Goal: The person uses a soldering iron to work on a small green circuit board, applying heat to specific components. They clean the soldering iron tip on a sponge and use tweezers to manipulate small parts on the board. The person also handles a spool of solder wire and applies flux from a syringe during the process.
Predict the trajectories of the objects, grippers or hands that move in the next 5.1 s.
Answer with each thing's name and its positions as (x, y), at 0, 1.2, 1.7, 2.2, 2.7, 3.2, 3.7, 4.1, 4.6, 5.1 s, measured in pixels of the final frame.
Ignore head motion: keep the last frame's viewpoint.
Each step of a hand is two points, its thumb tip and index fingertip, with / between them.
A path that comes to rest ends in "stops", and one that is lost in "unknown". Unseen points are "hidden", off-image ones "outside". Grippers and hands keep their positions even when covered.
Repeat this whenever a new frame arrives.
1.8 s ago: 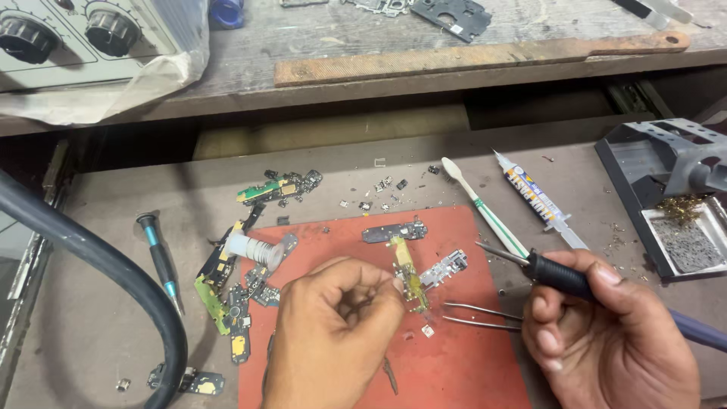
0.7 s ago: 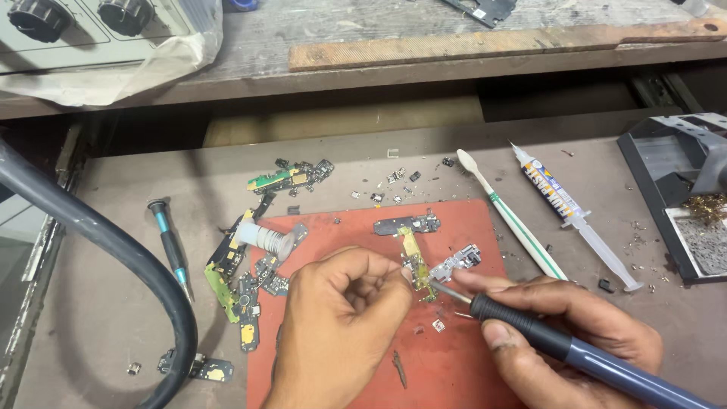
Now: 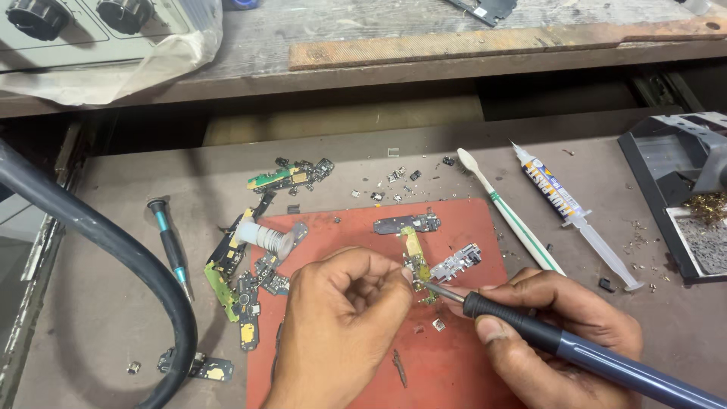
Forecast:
blue-handled soldering iron: (557, 341) (555, 334) (554, 336) (555, 337) (568, 338) (541, 315) (548, 305) (558, 300) stops
small yellow-green circuit board: (418, 266) (419, 266) (422, 267) (422, 269) (423, 270) (437, 277) (442, 274) stops
left hand: (401, 282)/(402, 291) (401, 278)/(403, 295) (403, 278)/(404, 292) (404, 283)/(405, 288) (400, 286)/(403, 288) (413, 292)/(419, 298) (422, 299)/(423, 295) (426, 296)/(425, 298) (430, 306)/(435, 310) (431, 300)/(440, 301)
right hand: (491, 325)/(495, 302) (494, 321)/(490, 306) (491, 321)/(490, 306) (493, 325)/(490, 310) (506, 319)/(499, 306) (470, 307)/(475, 284) (478, 315)/(490, 277) (487, 308)/(502, 266) stops

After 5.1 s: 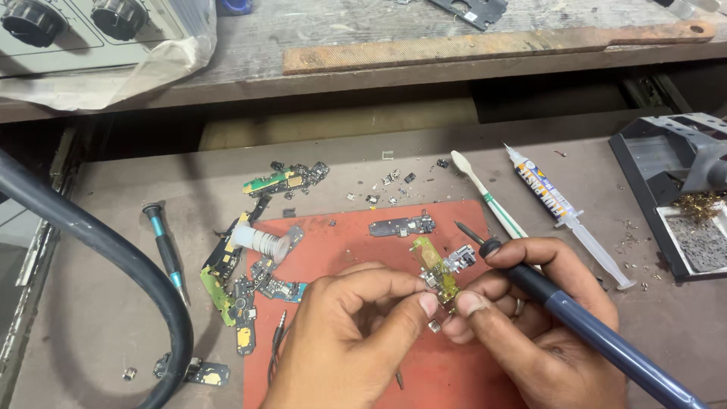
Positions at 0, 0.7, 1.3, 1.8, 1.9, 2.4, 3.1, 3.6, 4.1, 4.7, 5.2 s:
blue-handled soldering iron: (550, 297) (549, 298) (543, 294) (571, 306) (597, 339) (560, 374) (551, 379) stops
small yellow-green circuit board: (436, 272) (437, 273) (433, 273) (424, 266) (420, 264) (421, 252) (421, 254) (420, 255) stops
left hand: (426, 302)/(436, 303) (426, 301)/(426, 305) (425, 302)/(427, 303) (413, 293)/(416, 297) (409, 295)/(409, 295) (412, 279)/(417, 293) (413, 279)/(417, 295) (412, 279)/(417, 297) (412, 282)/(411, 305) stops
right hand: (482, 309)/(496, 263) (481, 311)/(492, 264) (479, 310)/(489, 260) (553, 292)/(541, 240) (544, 299)/(532, 259) (489, 335)/(506, 309) (483, 344)/(494, 313) (486, 347)/(492, 313) (488, 350)/(495, 312) (487, 343)/(497, 313) (494, 355)/(496, 312)

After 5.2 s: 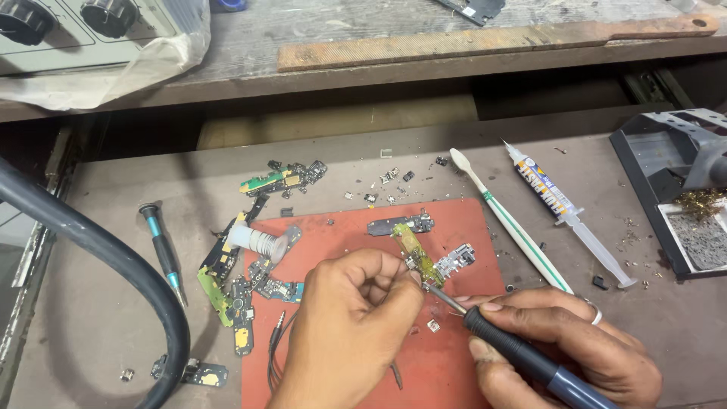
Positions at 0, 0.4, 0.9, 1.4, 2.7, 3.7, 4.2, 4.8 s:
blue-handled soldering iron: (552, 376) (584, 373) (543, 317) (552, 309) (587, 312) (584, 315) (598, 303) (615, 286)
small yellow-green circuit board: (418, 257) (417, 258) (433, 266) (442, 264) (474, 250) (469, 255) (480, 242) (496, 225)
thin black cable with audio plug: (274, 352) (271, 352) (275, 350) (276, 350) (371, 339) (369, 339) (379, 318) (378, 284)
left hand: (411, 282)/(411, 301) (412, 279)/(415, 298) (420, 292)/(430, 298) (431, 292)/(438, 298) (309, 266)/(334, 256) (302, 262)/(300, 250) (329, 205)/(338, 196) (334, 243)/(326, 217)
right hand: (492, 353)/(494, 309) (507, 330)/(520, 307) (480, 296)/(478, 265) (485, 299)/(489, 260) (512, 280)/(530, 250) (509, 291)/(525, 258) (523, 275)/(539, 246) (539, 263)/(557, 230)

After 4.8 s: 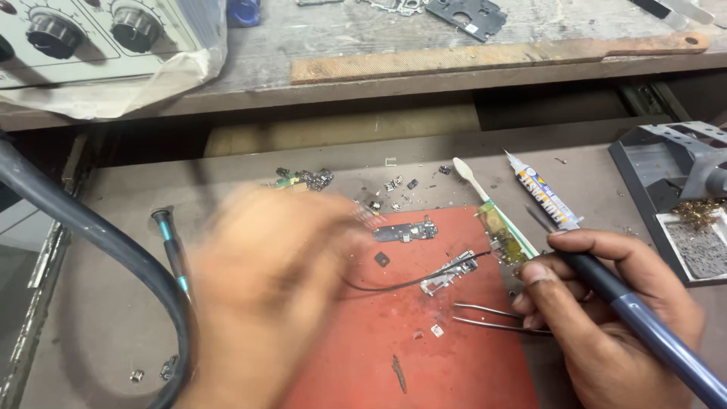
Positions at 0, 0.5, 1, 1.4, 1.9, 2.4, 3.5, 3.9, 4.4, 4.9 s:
blue-handled soldering iron: (617, 295) (589, 294) (586, 296) (576, 292) (598, 294) (526, 288) (562, 243) (653, 304) (660, 311) (689, 347)
small yellow-green circuit board: (500, 234) (481, 241) (483, 241) (472, 255) (455, 251) (437, 246) (444, 243) (460, 251) (468, 256) (469, 265)
thin black cable with audio plug: (386, 289) (393, 209) (384, 238) (422, 320) stops
silver-grey circuit board: (449, 273) (449, 273) (449, 273) (449, 273) (449, 273) (450, 277) (472, 234) stops
left hand: (344, 250)/(337, 225) (405, 296)/(412, 271) (416, 335)/(412, 301) (439, 253)/(466, 211) (423, 254)/(432, 228) (401, 252)/(412, 227) (412, 254)/(418, 231) (428, 261)/(436, 237) (438, 266)/(442, 244) (442, 276)/(449, 256)
right hand: (542, 272)/(560, 240) (517, 278)/(527, 246) (516, 277)/(527, 249) (508, 279)/(512, 246) (542, 262)/(531, 231) (477, 284)/(486, 252) (513, 237)/(549, 195) (628, 275)/(607, 225) (669, 305)/(619, 280) (619, 332)/(618, 288)

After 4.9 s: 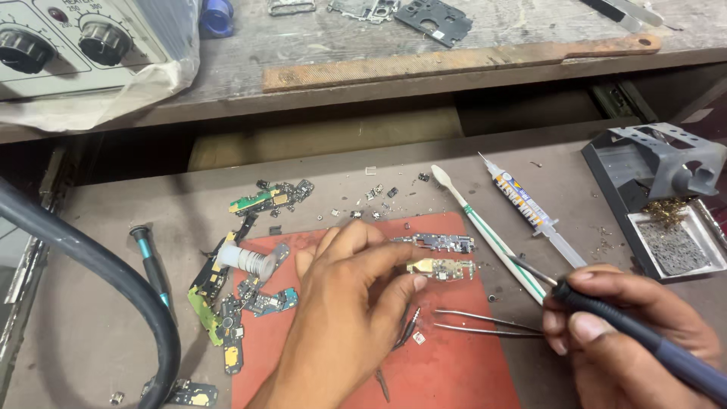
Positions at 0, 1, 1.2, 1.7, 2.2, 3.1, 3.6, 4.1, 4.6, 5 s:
blue-handled soldering iron: (651, 340) outside outside outside outside outside outside outside outside outside
left hand: (417, 280)/(423, 260) (675, 168)/(674, 143) (699, 154)/(699, 130) (688, 152)/(681, 137) (689, 150)/(688, 135) (684, 148)/(684, 131) (687, 150)/(691, 133) (686, 150)/(684, 133) (687, 151)/(685, 134) (693, 150)/(688, 134)
right hand: (588, 328)/(586, 285) outside outside outside (722, 228)/outside outside outside outside outside outside

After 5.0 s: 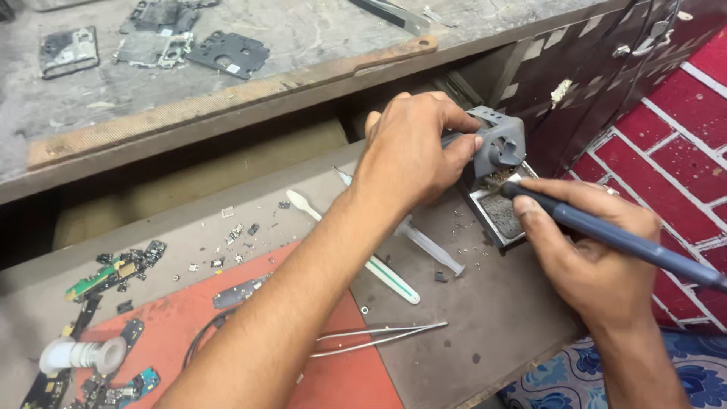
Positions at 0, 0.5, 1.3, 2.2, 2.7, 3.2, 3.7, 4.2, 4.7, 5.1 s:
blue-handled soldering iron: (562, 214) (558, 212) (567, 214) (632, 231) (611, 240) (438, 286) (405, 314) (418, 311) (420, 321) (420, 343)
small yellow-green circuit board: hidden hidden hidden hidden hidden (247, 329) (266, 322) (275, 323) (275, 328) (288, 323)
left hand: (476, 142)/(472, 128) (474, 145)/(470, 131) (475, 143)/(471, 129) (476, 146)/(473, 130) (454, 139)/(455, 116) (241, 285)/(246, 263) (251, 350)/(259, 311) (255, 345)/(266, 313) (255, 351)/(271, 316) (279, 337)/(280, 320)
right hand: (524, 204)/(528, 181) (525, 199)/(532, 177) (528, 199)/(527, 183) (626, 222)/(593, 222) (620, 229)/(571, 239) (431, 270)/(405, 283) (378, 294)/(370, 294) (386, 295)/(379, 291) (391, 308)/(378, 283) (375, 338)/(374, 307)

